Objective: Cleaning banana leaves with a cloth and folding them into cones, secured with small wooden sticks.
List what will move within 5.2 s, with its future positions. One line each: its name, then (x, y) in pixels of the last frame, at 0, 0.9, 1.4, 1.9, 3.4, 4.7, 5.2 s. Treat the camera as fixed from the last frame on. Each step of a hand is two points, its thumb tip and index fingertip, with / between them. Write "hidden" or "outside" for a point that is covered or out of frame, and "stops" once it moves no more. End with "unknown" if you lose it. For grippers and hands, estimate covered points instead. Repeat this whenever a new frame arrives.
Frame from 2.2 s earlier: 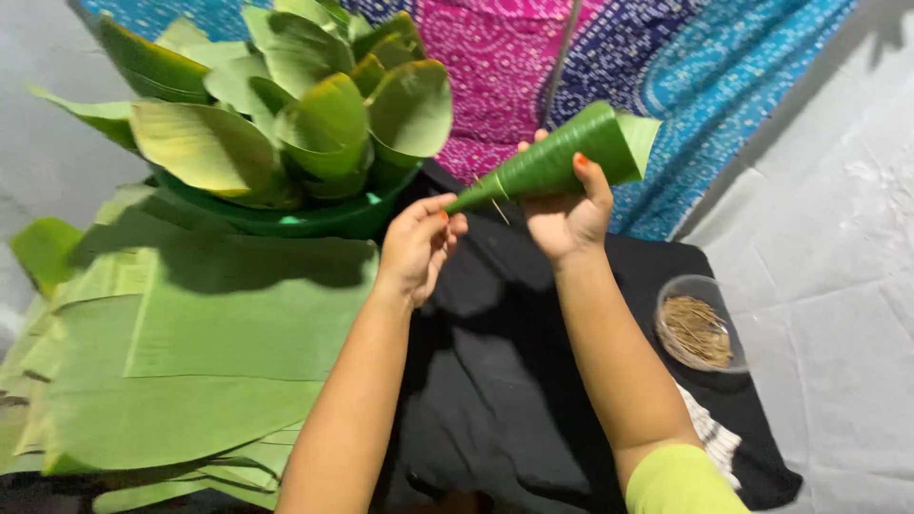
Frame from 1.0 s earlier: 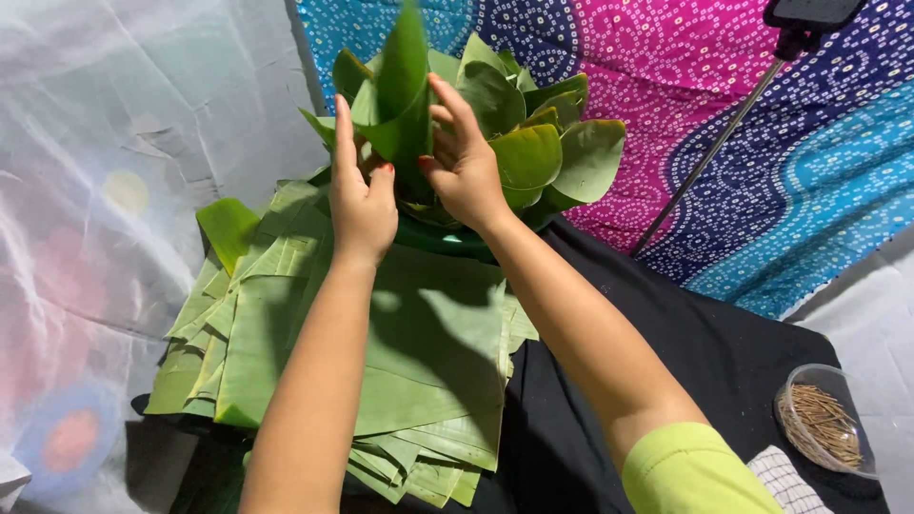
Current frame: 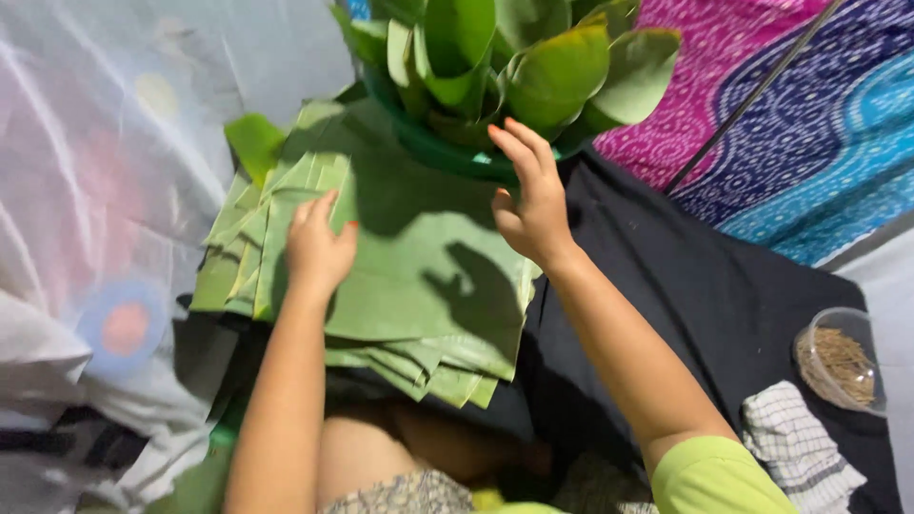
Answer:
rectangular banana leaf sheet: (426, 246) (477, 238) (646, 296) (675, 330) (666, 324) (676, 314) (674, 315)
white checked cloth: (800, 450) (800, 450) (800, 450) (800, 450) (708, 351) (611, 289) (620, 277)
left hand: (354, 230)/(337, 195) (378, 257)/(377, 256) (533, 306)/(537, 300) (565, 338)/(564, 312) (568, 345)/(564, 332) (568, 337)/(559, 286) (565, 336)/(576, 307)
right hand: (508, 192)/(490, 127) (540, 299)/(541, 269) (706, 377)/(712, 345) (765, 423)/(806, 384) (663, 340)/(664, 317) (576, 284)/(572, 266) (589, 271)/(584, 252)

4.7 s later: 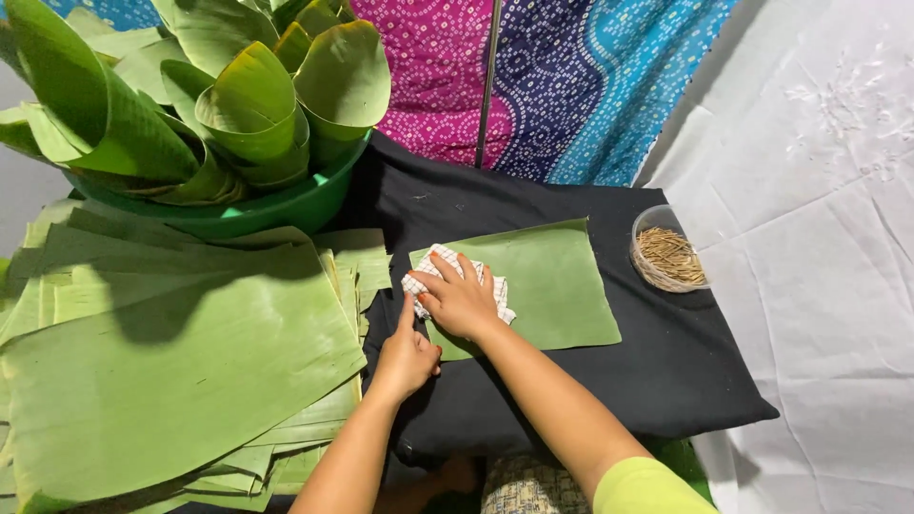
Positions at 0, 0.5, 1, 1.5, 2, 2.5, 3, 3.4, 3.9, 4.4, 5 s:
white checked cloth: (457, 286) (465, 266) (567, 241) (512, 249) (558, 247) (462, 322) (578, 319) (615, 323) (480, 356) (596, 370) (698, 366)
left hand: (433, 353)/(409, 304) (433, 351)/(435, 316) (435, 353)/(429, 317) (439, 354)/(425, 319) (436, 354)/(424, 316) (436, 347)/(431, 331) (437, 349)/(432, 344) (434, 352)/(433, 348) (437, 352)/(431, 352) (436, 355)/(447, 343) (441, 357)/(455, 338)
right hand: (422, 295)/(415, 277) (432, 275)/(423, 257) (536, 239)/(534, 223) (480, 241)/(482, 238) (526, 253)/(529, 230) (444, 307)/(436, 288) (535, 313)/(539, 285) (582, 296)/(582, 288) (465, 365)/(451, 342) (577, 359)/(559, 337) (660, 350)/(648, 324)

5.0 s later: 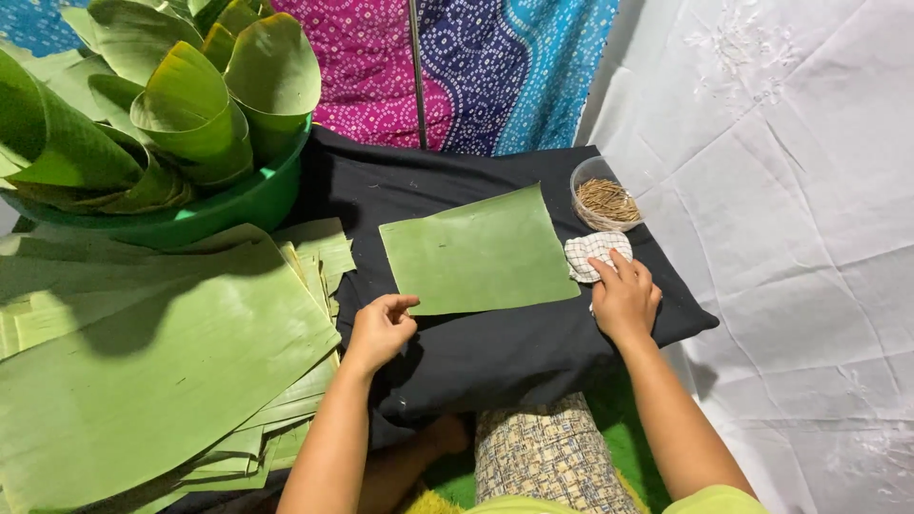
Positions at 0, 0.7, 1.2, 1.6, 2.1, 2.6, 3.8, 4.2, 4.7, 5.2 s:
white checked cloth: (603, 266) (592, 281) (592, 281) (592, 281) (592, 281) (591, 269) (454, 283) (522, 267) (470, 257) (415, 270)
left hand: (406, 322)/(417, 304) (385, 293)/(390, 285) (406, 300)/(388, 275) (390, 299)/(395, 298) (388, 303)/(382, 282) (381, 299)/(375, 284) (397, 316)/(404, 302) (401, 320)/(407, 304) stops
right hand: (604, 284)/(591, 263) (560, 300)/(554, 272) (571, 256)/(571, 259) (589, 200)/(586, 196) (536, 208)/(541, 179) (590, 286)/(596, 261) (444, 306)/(431, 284) (510, 273)/(502, 250) (485, 249)/(464, 237) (415, 286)/(401, 267)

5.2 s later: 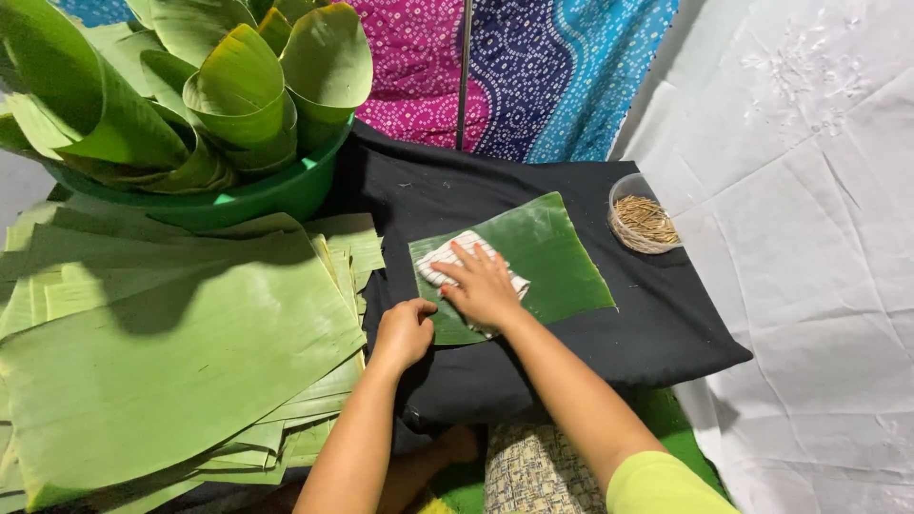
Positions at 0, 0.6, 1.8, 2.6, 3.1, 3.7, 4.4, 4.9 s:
white checked cloth: (471, 278) (560, 251) (472, 251) (534, 258) (524, 296) (602, 295) (657, 298) (673, 311)
left hand: (426, 324)/(433, 312) (425, 324)/(434, 311) (427, 326)/(436, 312) (426, 326)/(436, 314) (427, 325)/(435, 312) (429, 322)/(442, 309) (429, 316)/(442, 302) (413, 297)/(430, 290)
right hand: (445, 288)/(433, 267) (530, 249)/(527, 228) (449, 261)/(439, 240) (499, 262)/(502, 236) (491, 309)/(482, 279) (578, 291)/(567, 266) (622, 295)/(618, 271) (596, 300)/(610, 272)

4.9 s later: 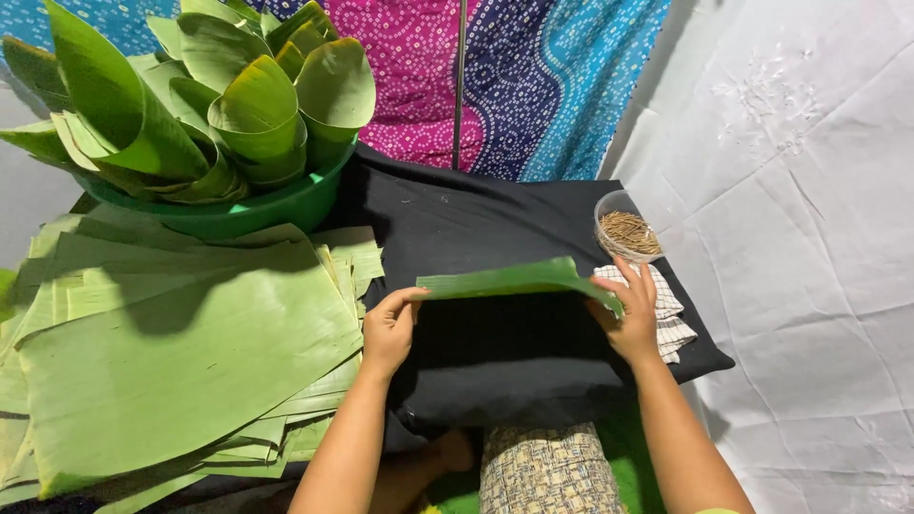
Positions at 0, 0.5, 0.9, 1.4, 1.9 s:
rectangular banana leaf sheet: (514, 280) (513, 309) (512, 320) (495, 297) (506, 314)
left hand: (412, 304)/(428, 296) (418, 300)/(415, 283) (429, 326)/(426, 310) (418, 315)/(416, 314) (423, 310)/(421, 310)
right hand: (585, 306)/(597, 279) (586, 277)/(590, 262) (573, 290)/(575, 280) (565, 277)/(574, 257) (614, 253)/(579, 271)

